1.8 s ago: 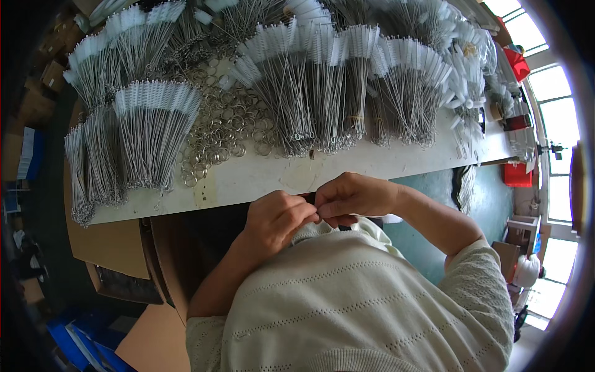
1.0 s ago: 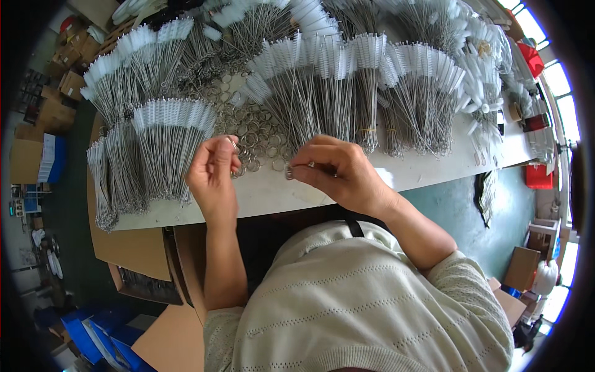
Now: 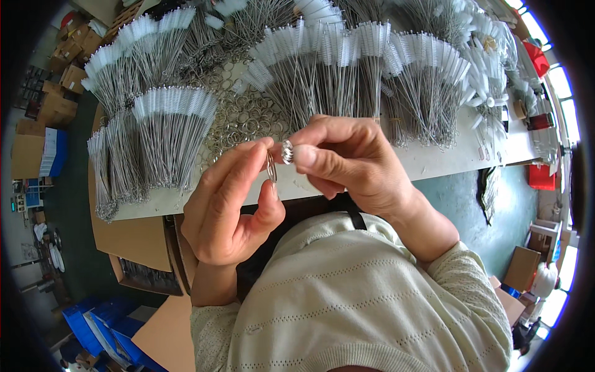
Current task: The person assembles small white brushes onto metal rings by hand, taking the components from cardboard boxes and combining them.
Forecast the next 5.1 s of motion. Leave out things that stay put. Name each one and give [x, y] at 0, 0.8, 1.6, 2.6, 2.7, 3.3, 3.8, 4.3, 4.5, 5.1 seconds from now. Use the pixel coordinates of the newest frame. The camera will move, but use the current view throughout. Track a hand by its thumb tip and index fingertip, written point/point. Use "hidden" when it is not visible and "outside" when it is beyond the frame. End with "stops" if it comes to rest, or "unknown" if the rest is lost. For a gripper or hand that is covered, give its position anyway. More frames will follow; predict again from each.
bunch of white wire brushes: [311, 163] [363, 162] stops
metal split ring: [271, 167] [280, 182] [283, 185] [283, 185] [283, 185] [283, 185] hidden hidden hidden hidden
bunch of white wire brushes: hidden hidden [347, 9] [527, 69] [526, 68] [511, 52] [339, 18] [349, 176] [348, 145] [348, 219]
left hand: [268, 175]/[255, 141] [198, 120]/[189, 113] [107, 130]/[107, 131] [105, 151]/[104, 154] [99, 148]/[97, 150] [113, 132]/[124, 130] [330, 63]/[331, 46] [351, 150]/[358, 134] [343, 165]/[244, 36] [343, 220]/[339, 200]
right hand: [302, 154]/[286, 160] [302, 190]/[293, 184] [342, 26]/[340, 31] [514, 62]/[508, 59] [515, 65]/[509, 60] [508, 56]/[507, 57] [340, 45]/[316, 34] [377, 75]/[351, 75] [342, 131]/[327, 130] [356, 206]/[348, 206]

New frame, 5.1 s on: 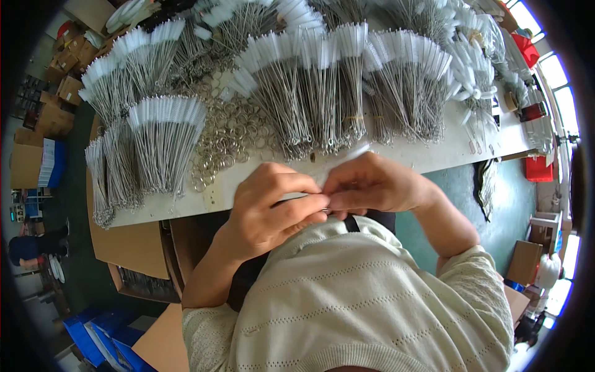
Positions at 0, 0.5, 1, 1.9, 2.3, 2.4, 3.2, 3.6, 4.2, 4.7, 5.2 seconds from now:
bunch of white wire brushes: [346, 157] [323, 174] [285, 193] [311, 219] [312, 198] [314, 197] [300, 186] [314, 197] [299, 208] [287, 180] [261, 179]
metal split ring: hidden [265, 183] [277, 170] [285, 211] [283, 181] [285, 179] [275, 168] [278, 170] [273, 176] [272, 160] [251, 136]
bunch of white wire brushes: [330, 212] [390, 175] [340, 200] [331, 228] [325, 190] [324, 186] [311, 175] [321, 193] [311, 204] [293, 181] [255, 187]
left hand: [325, 213]/[319, 193] [266, 187]/[261, 188] [271, 171]/[272, 147] [273, 213]/[282, 208] [277, 186]/[278, 157] [279, 186]/[277, 156] [268, 176]/[267, 143] [271, 178]/[273, 146] [266, 163]/[274, 148] [255, 153]/[265, 148] [235, 135]/[253, 128]
right hand: [337, 199]/[331, 200] [344, 183]/[341, 177] [289, 210]/[285, 209] [314, 244]/[313, 243] [311, 179]/[302, 184] [308, 169]/[297, 176] [305, 171]/[299, 173] [297, 169]/[297, 173] [309, 183]/[298, 180] [298, 170]/[292, 167] [270, 166]/[267, 155]

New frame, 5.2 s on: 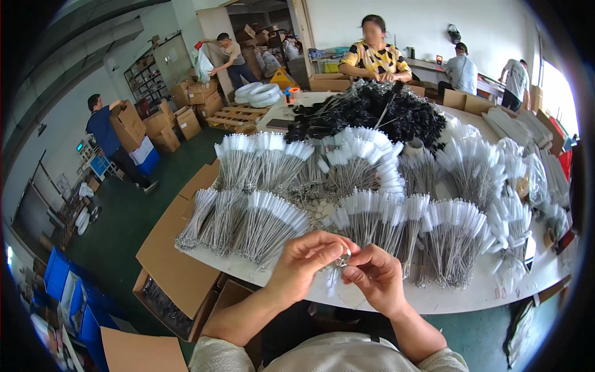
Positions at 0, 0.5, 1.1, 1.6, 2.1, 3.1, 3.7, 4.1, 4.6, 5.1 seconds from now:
bunch of white wire brushes: [332, 282] [279, 281] [218, 354] [247, 326] hidden hidden hidden hidden hidden hidden
bunch of white wire brushes: [335, 279] [279, 281] [218, 354] [247, 326] hidden hidden hidden hidden hidden hidden
left hand: [339, 251]/[347, 251] [339, 272]/[340, 261] [243, 322]/[242, 323] [278, 325]/[274, 322] [251, 331]/[254, 332] [308, 238]/[309, 236] [294, 215]/[295, 216] [286, 162]/[281, 163] [293, 169]/[288, 167] [309, 158]/[302, 160]
right hand: [345, 273]/[346, 267] [341, 278]/[346, 276] [312, 302]/[316, 301] [318, 302]/[321, 302] [311, 304]/[315, 303] [375, 300]/[371, 298] [391, 287]/[387, 283] [372, 190]/[369, 192] [333, 183]/[336, 179] [369, 116]/[369, 123]

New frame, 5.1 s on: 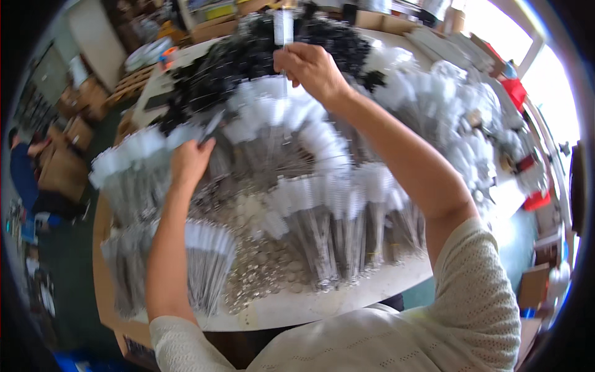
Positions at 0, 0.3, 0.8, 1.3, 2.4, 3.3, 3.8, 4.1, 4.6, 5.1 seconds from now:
bunch of wide white wire brushes: [284, 46] [361, 85] [341, 108] [432, 63] [415, 103] [341, 315] [416, 262] [399, 277] [355, 310] [407, 292]
left hand: [203, 143]/[195, 147] [200, 148]/[195, 150] [198, 161]/[190, 164] [191, 163]/[190, 171] [171, 219]/[185, 213] [346, 286]/[352, 283] unknown
right hand: [278, 62]/[278, 72] [359, 92]/[359, 95] [342, 127]/[348, 118] [429, 69]/[425, 75] [394, 137]/[383, 121] [361, 243]/[342, 243] [371, 286]/[379, 267] [378, 284]/[376, 280] [353, 311]/[346, 310] [363, 312]/[365, 309]

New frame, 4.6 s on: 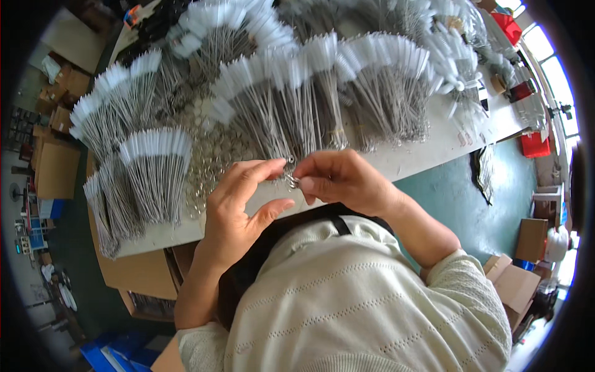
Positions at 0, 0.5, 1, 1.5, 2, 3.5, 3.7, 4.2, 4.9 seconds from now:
bunch of wide white wire brushes: [307, 183] [379, 171] [367, 177] [301, 189] [326, 166] [337, 179] [333, 175] [331, 177] [328, 180]
metal split ring: hidden hidden [249, 169] [270, 174] [252, 196] [271, 195] [265, 206] stops
left hand: [291, 197]/[279, 157] [275, 211]/[277, 202] [251, 174]/[246, 173] [259, 178]/[263, 164] [243, 192]/[249, 180] [205, 201]/[202, 185] [120, 192]/[120, 191] [118, 182]/[116, 183] [168, 156]/[161, 159]
right hand: [303, 181]/[298, 184] [325, 195]/[329, 194] [310, 188]/[309, 183] [275, 199]/[272, 193] [275, 218]/[262, 212] [286, 201]/[281, 196] [290, 202]/[282, 199] [263, 114]/[266, 106] [295, 52]/[293, 55]

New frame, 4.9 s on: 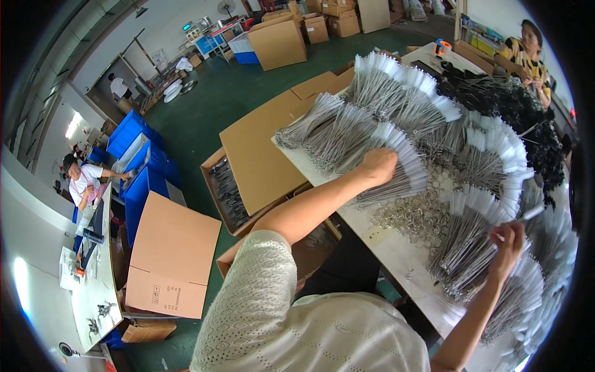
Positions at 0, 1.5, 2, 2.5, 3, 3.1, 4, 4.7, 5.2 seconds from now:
bunch of wide white wire brushes: [444, 307] [444, 307] [444, 307] [444, 307] [444, 307] [444, 307] [444, 307] [438, 302] [424, 294]
metal split ring: [411, 275] [411, 275] [411, 275] [411, 275] [411, 275] [411, 275] hidden [418, 269] [439, 285]
bunch of white wire brushes: [521, 220] hidden hidden hidden [500, 220] [435, 243] [455, 305] [446, 321] [441, 308]
left hand: [396, 169]/[389, 163] [392, 186]/[395, 174] [397, 190]/[405, 186] [449, 194]/[456, 205] [483, 241]/[492, 238] [477, 235]/[482, 232] [446, 298]/[459, 284] [418, 270]/[416, 269] [436, 279]/[448, 280]

